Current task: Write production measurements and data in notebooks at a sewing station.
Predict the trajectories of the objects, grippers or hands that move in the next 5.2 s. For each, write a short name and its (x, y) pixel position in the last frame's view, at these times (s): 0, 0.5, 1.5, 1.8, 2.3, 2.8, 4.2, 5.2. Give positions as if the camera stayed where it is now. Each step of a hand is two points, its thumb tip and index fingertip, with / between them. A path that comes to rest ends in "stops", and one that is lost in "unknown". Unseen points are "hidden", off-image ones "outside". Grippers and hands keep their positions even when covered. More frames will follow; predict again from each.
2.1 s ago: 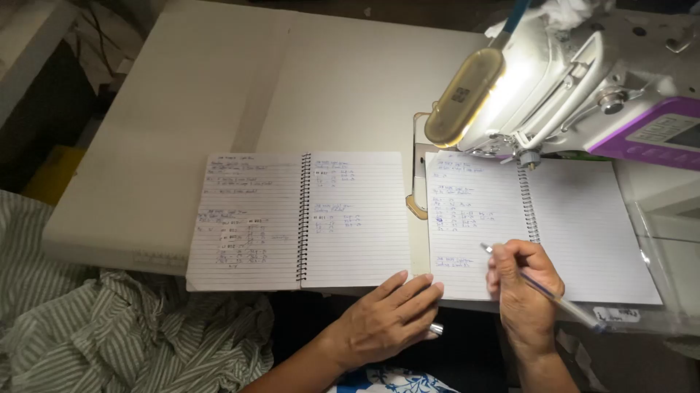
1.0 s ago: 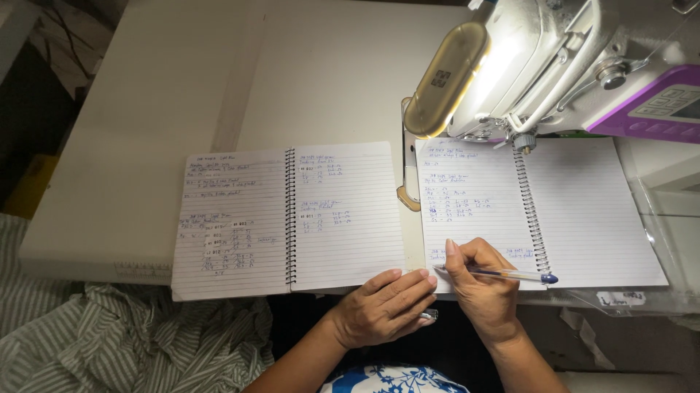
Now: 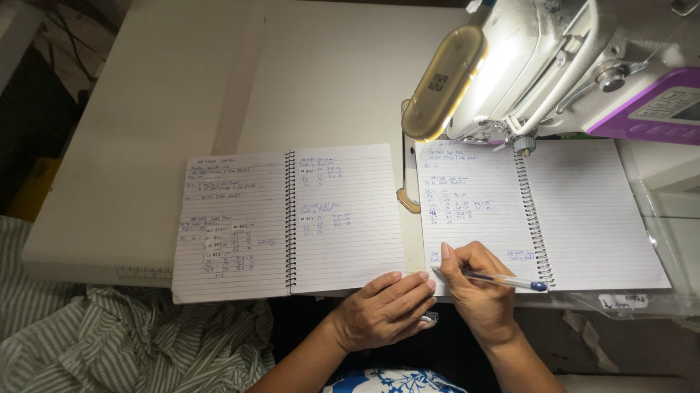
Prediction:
clear ballpoint pen with blue end: (491, 278) (494, 277) (495, 280) (503, 283) (508, 278) (504, 279) (495, 291) (497, 294)
right hand: (444, 251)/(448, 271) (444, 249)/(449, 272) (452, 251)/(458, 279) (452, 251)/(459, 276) (460, 247)/(465, 275) (457, 249)/(463, 276) (444, 263)/(450, 282) (454, 262)/(459, 284)

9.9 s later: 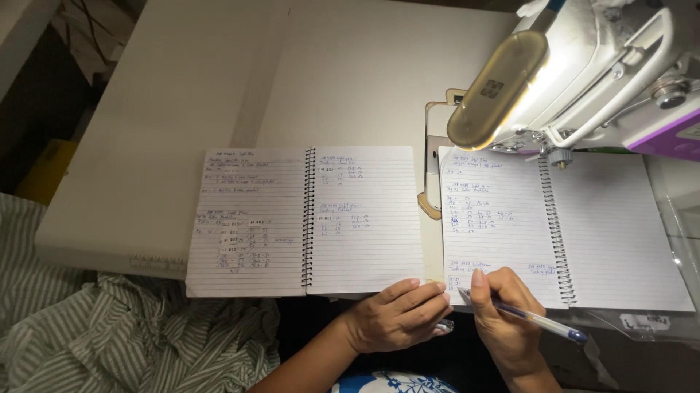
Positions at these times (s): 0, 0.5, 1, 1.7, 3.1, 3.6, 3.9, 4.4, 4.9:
clear ballpoint pen with blue end: (522, 313) (524, 312) (541, 304) (516, 312) hidden hidden hidden (534, 314) (522, 313)
right hand: (478, 275)/(481, 300) (481, 275)/(484, 300) (488, 269)/(493, 293) (467, 279)/(470, 298) unknown

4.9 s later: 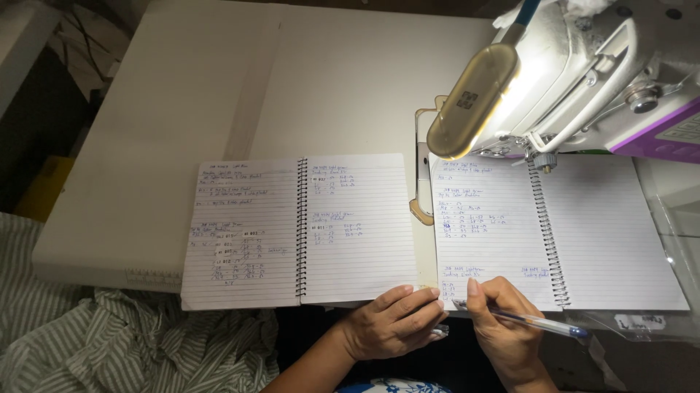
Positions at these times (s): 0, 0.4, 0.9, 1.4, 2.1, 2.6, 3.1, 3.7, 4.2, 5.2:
clear ballpoint pen with blue end: (520, 318) (529, 318) (536, 307) (537, 303) (535, 302) (532, 304) (530, 305) (528, 308) (562, 292) (531, 292)
right hand: (472, 285)/(476, 308) (482, 279)/(480, 304) (493, 274)/(492, 304) (492, 272)/(491, 295) (487, 272)/(488, 298) (483, 274)/(484, 297) (481, 274)/(482, 297) (480, 278)/(482, 301) (503, 264)/(505, 289) (483, 263)/(485, 287)

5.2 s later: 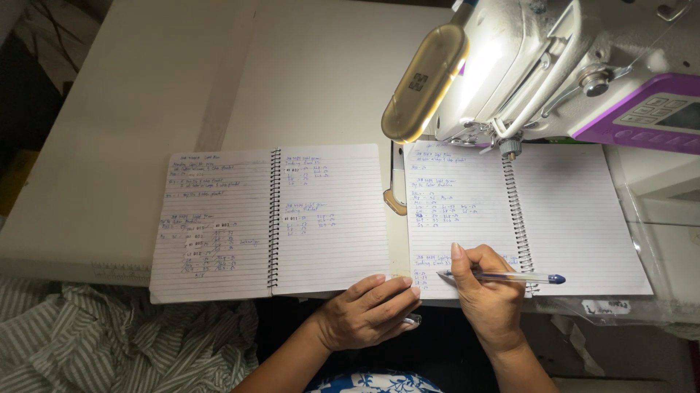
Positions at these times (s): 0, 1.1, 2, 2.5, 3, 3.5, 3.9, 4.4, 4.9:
right hand: (456, 249)/(459, 273) (462, 250)/(462, 279) (465, 248)/(466, 273) (468, 248)/(469, 277) (466, 250)/(472, 281) (469, 249)/(472, 279) (464, 254)/(467, 282) (463, 255)/(464, 283) (470, 253)/(471, 279)

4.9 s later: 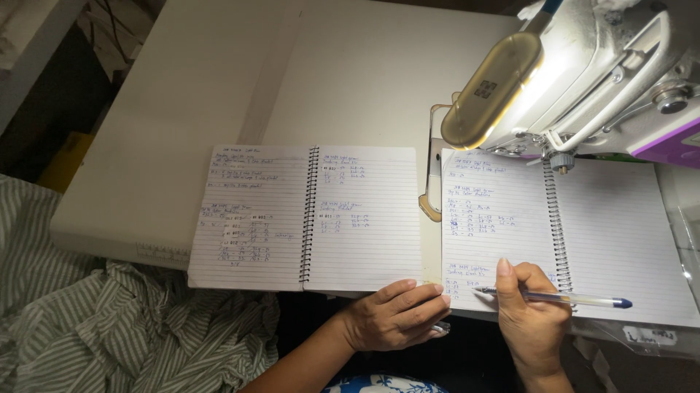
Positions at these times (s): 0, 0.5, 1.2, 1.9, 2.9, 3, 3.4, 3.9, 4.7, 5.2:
clear ballpoint pen with blue end: (551, 297) (549, 298) (536, 301) (540, 306) (542, 307) (544, 306) (557, 301) (544, 305) (556, 304) (547, 306)
right hand: (505, 264)/(503, 290) (503, 266)/(503, 295) (490, 267)/(493, 296) (497, 267)/(497, 298) (499, 268)/(497, 298) (501, 268)/(499, 299) (514, 267)/(515, 303) (500, 267)/(499, 294) (510, 268)/(508, 299) (503, 269)/(501, 293)

